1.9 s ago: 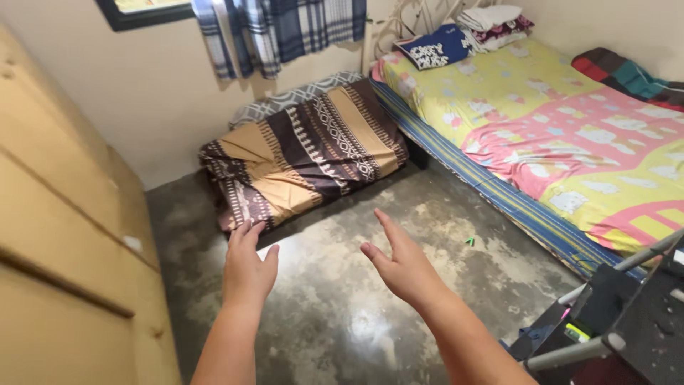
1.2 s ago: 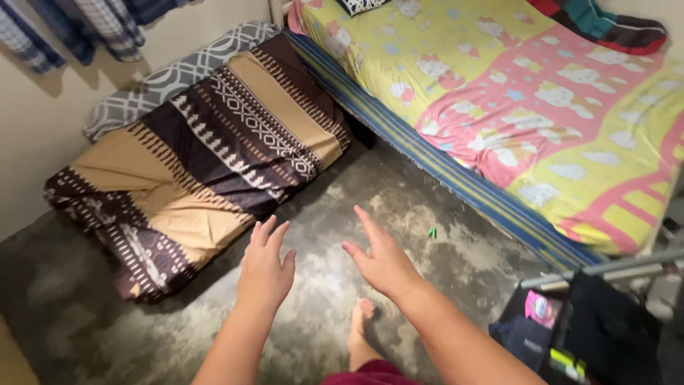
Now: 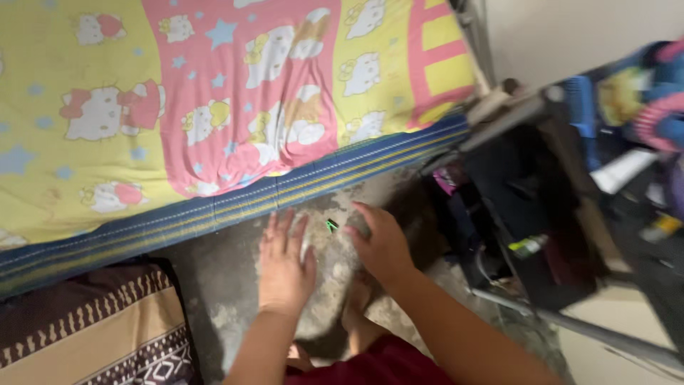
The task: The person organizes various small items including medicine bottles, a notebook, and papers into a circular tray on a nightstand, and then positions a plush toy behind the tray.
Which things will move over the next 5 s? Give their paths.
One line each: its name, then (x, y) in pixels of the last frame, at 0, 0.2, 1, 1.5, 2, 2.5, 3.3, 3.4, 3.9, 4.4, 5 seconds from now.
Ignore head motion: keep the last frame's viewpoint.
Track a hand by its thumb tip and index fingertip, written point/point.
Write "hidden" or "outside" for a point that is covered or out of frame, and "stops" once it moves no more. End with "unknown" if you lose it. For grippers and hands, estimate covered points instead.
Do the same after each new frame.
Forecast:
green clothespin: (331, 226) (331, 226) (347, 219) (368, 232) (499, 245) (606, 288) (583, 305) (580, 306) (567, 315) stops
blue Stitch plush toy: (663, 107) (663, 107) (663, 107) (663, 107) (663, 107) (663, 107) (663, 107) (663, 107) (676, 148) (661, 149) outside
round open metal tin: hidden hidden hidden hidden (586, 131) (586, 131) (586, 131) (586, 131) (586, 131) (586, 131) (587, 148)
left hand: (310, 251)/(304, 217) (326, 234)/(321, 207) (330, 238)/(331, 223) (344, 240)/(345, 221) (431, 245)/(451, 221) (542, 270)/(575, 251) (582, 255)/(611, 227) (599, 236)/(620, 206) (599, 156)/(586, 140) (583, 172)/(608, 164) (576, 127)/(566, 99)
right hand: (350, 231)/(357, 206) (357, 215)/(360, 199) (336, 234)/(343, 226) (357, 246)/(365, 237) (469, 261)/(491, 248) (576, 290)/(596, 288) (579, 264)/(572, 260) (588, 263)/(577, 263) (598, 223)/(595, 229) (588, 177)/(579, 184) outside

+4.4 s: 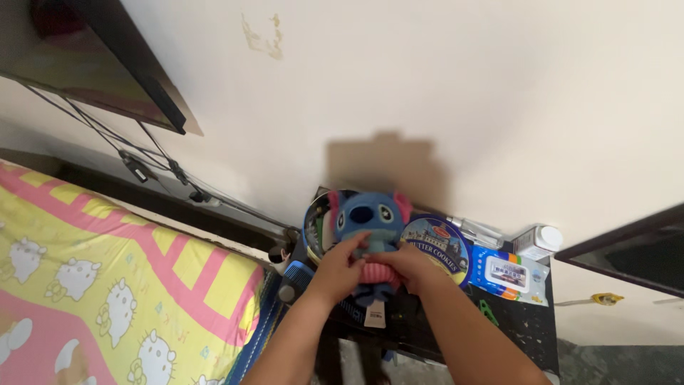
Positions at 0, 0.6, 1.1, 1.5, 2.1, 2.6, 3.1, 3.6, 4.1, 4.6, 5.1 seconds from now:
blue Stitch plush toy: (370, 237) (435, 165) (402, 148) (389, 167) (383, 174) stops
round open metal tin: (323, 227) (346, 228) (348, 245) (349, 246) (351, 243) (343, 244) stops
stack of floral pouch and cards: hidden (365, 232) (365, 232) (365, 232) (354, 236) (369, 220) (375, 218) (367, 210) (349, 204) (324, 232) (327, 237)
left hand: (363, 263)/(367, 235) (318, 243)/(286, 237) (324, 274)/(306, 257) (326, 278)/(304, 259) (329, 263)/(303, 239) (345, 259)/(331, 243) (350, 277)/(350, 234) (339, 261)/(354, 229) (332, 253)/(352, 237) (314, 273)/(327, 259) (309, 268)/(328, 247)
right hand: (370, 256)/(374, 251) (416, 209)/(426, 182) (387, 178)/(400, 163) (381, 193)/(390, 182) (368, 273)/(348, 224) (378, 229)/(363, 213) (378, 230)/(366, 210) (381, 224)/(369, 207) (379, 229)/(368, 216) (359, 262)/(345, 244) (350, 272)/(337, 258)

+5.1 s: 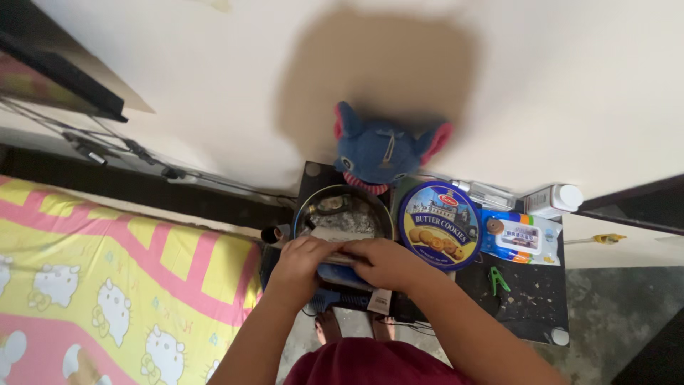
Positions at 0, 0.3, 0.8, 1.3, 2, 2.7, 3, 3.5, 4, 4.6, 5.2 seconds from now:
stack of floral pouch and cards: (341, 257) (339, 247) (295, 224) (314, 225) (327, 237) (322, 227) (330, 240) (356, 264) (349, 269) (348, 268) (357, 260)
small yellow-capped bottle: hidden hidden hidden hidden hidden hidden hidden (361, 225) (333, 226) (325, 209) (319, 206)
left hand: (315, 266)/(334, 242) (316, 259)/(327, 245) (278, 241)/(271, 225) (296, 242)/(292, 227) (301, 255)/(304, 237) (303, 244)/(301, 229) (303, 255)/(308, 236) (331, 275)/(345, 257) (328, 279)/(341, 261) (322, 283)/(339, 262) (330, 276)/(338, 257)
right hand: (360, 266)/(344, 250) (377, 223)/(369, 213) (313, 261)/(330, 226) (355, 278)/(347, 266) (351, 234)/(345, 214) (360, 282)/(347, 261) (371, 246)/(371, 228) (361, 241)/(365, 222) (334, 235)/(341, 221) (326, 219)/(329, 206) (493, 198)/(490, 178)

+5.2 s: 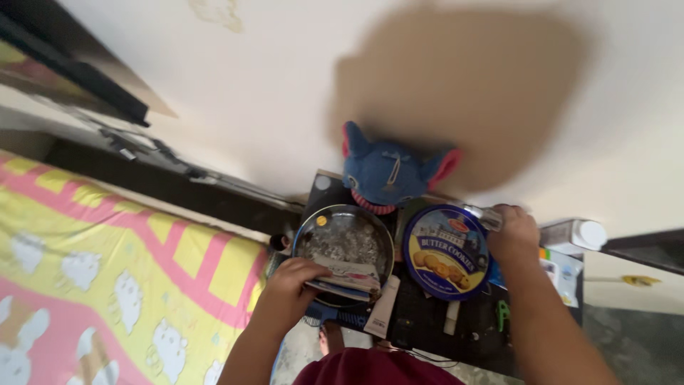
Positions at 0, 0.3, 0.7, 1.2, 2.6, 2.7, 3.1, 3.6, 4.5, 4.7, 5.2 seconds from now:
stack of floral pouch and cards: (344, 278) (343, 278) (347, 277) (332, 282) (330, 272) (332, 273) (328, 272) (329, 270) (333, 270) (334, 270) (310, 280)
clear plastic bottle: (486, 218) (492, 216) (464, 215) (333, 226) (329, 219) stops
white cosmetic tube: (383, 307) (383, 307) (383, 307) (383, 307) (391, 270) (381, 246) (350, 221) (352, 209) stops
white square powder bottle: (574, 235) (574, 235) (574, 235) (574, 235) (574, 235) (574, 235) (574, 235) (574, 235) (563, 220) (428, 233) (299, 243)
left hand: (315, 291)/(324, 274) (313, 292)/(323, 270) (323, 286)/(326, 267) (305, 290)/(312, 272) (308, 281)/(311, 266) (308, 281)/(312, 266) (306, 281)/(309, 267) (306, 279)/(309, 265) (311, 280)/(311, 263) (311, 279)/(312, 263) (299, 285)/(302, 269)
right hand: (495, 229)/(493, 209) (493, 224)/(498, 205) (450, 227)/(467, 192) (326, 237)/(339, 214) (395, 284)/(398, 265) (383, 254)/(387, 238) (353, 224)/(357, 212) (454, 241)/(463, 225) (544, 224)/(576, 218) (424, 252)/(444, 221) (303, 257)/(307, 231)

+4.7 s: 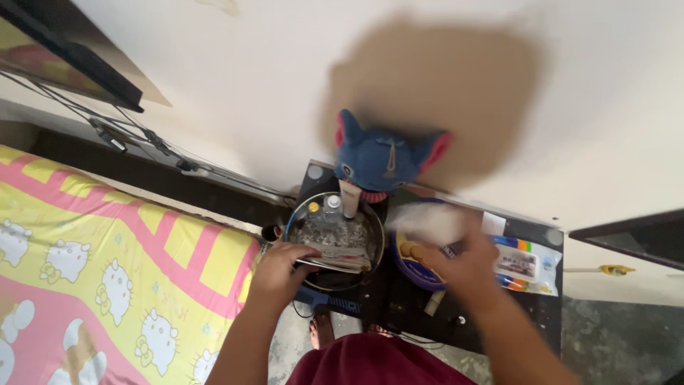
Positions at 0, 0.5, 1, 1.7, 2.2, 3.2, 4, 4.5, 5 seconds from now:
stack of floral pouch and cards: (337, 260) (325, 271) (328, 268) (333, 266) (336, 264) (346, 275) (308, 259) (338, 281) (338, 281)
white square powder bottle: (430, 222) (305, 233) (304, 227) stops
small round brown object: (488, 257) (488, 257) (488, 257) (488, 257) (498, 255) (371, 244) (361, 241) stops
blue wet wipes pack: (524, 265) (524, 265) (524, 265) (524, 265) (524, 265) (524, 265) (516, 274) (409, 243) (335, 232)
left hand: (315, 268)/(316, 253) (303, 274)/(306, 259) (303, 272)/(304, 256) (325, 290)/(327, 265) (343, 304)/(346, 268) (349, 310)/(364, 264) (380, 284)/(381, 258) (338, 224)/(329, 194) (292, 237)/(282, 212)
right hand: (425, 241)/(444, 212) (307, 247)/(310, 221) (328, 249)/(327, 223) (496, 279)/(504, 247) (488, 253)/(491, 240) (386, 266)/(382, 247) (527, 288)/(543, 281) (431, 255)/(438, 244) (368, 239)/(365, 226)

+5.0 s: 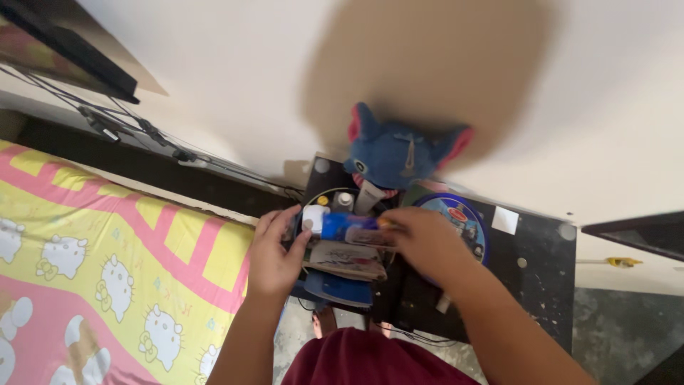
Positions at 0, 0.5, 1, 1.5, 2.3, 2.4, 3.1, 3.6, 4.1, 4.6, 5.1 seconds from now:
white cosmetic tube: (368, 198) (368, 198) (372, 215) (378, 245) (370, 238) (369, 237) (363, 232) (337, 216) stops
blue wet wipes pack: (355, 229) (434, 203) (422, 200) (420, 207) (421, 210) (402, 208) (371, 202) (366, 195) stops
butter cookies tin lid: (451, 227) (451, 227) (451, 227) (451, 227) (451, 227) (451, 227) (451, 227) (445, 250) (483, 250) (522, 253) (561, 245)
pink spiral notebook: hidden hidden hidden hidden hidden hidden (442, 203) (442, 203) (442, 203) (437, 212) (448, 217)
left hand: (308, 234)/(297, 208) (319, 218)/(309, 180) (371, 214)/(359, 198) (361, 229)/(369, 206) (367, 261)/(379, 244) (366, 237)/(374, 230) (358, 229)/(362, 223) (387, 247)/(392, 239) (436, 254)/(436, 244) (442, 240)/(417, 205) (446, 229)/(415, 215)
right hand: (389, 235)/(385, 221) (435, 229)/(440, 210) (429, 222)/(438, 212) (424, 229)/(435, 217) (425, 230)/(436, 218) (411, 227)/(420, 225) (387, 227)/(400, 219) (467, 263)/(494, 258) (530, 259)/(523, 258) (562, 266)/(580, 265) (528, 233)/(538, 213)

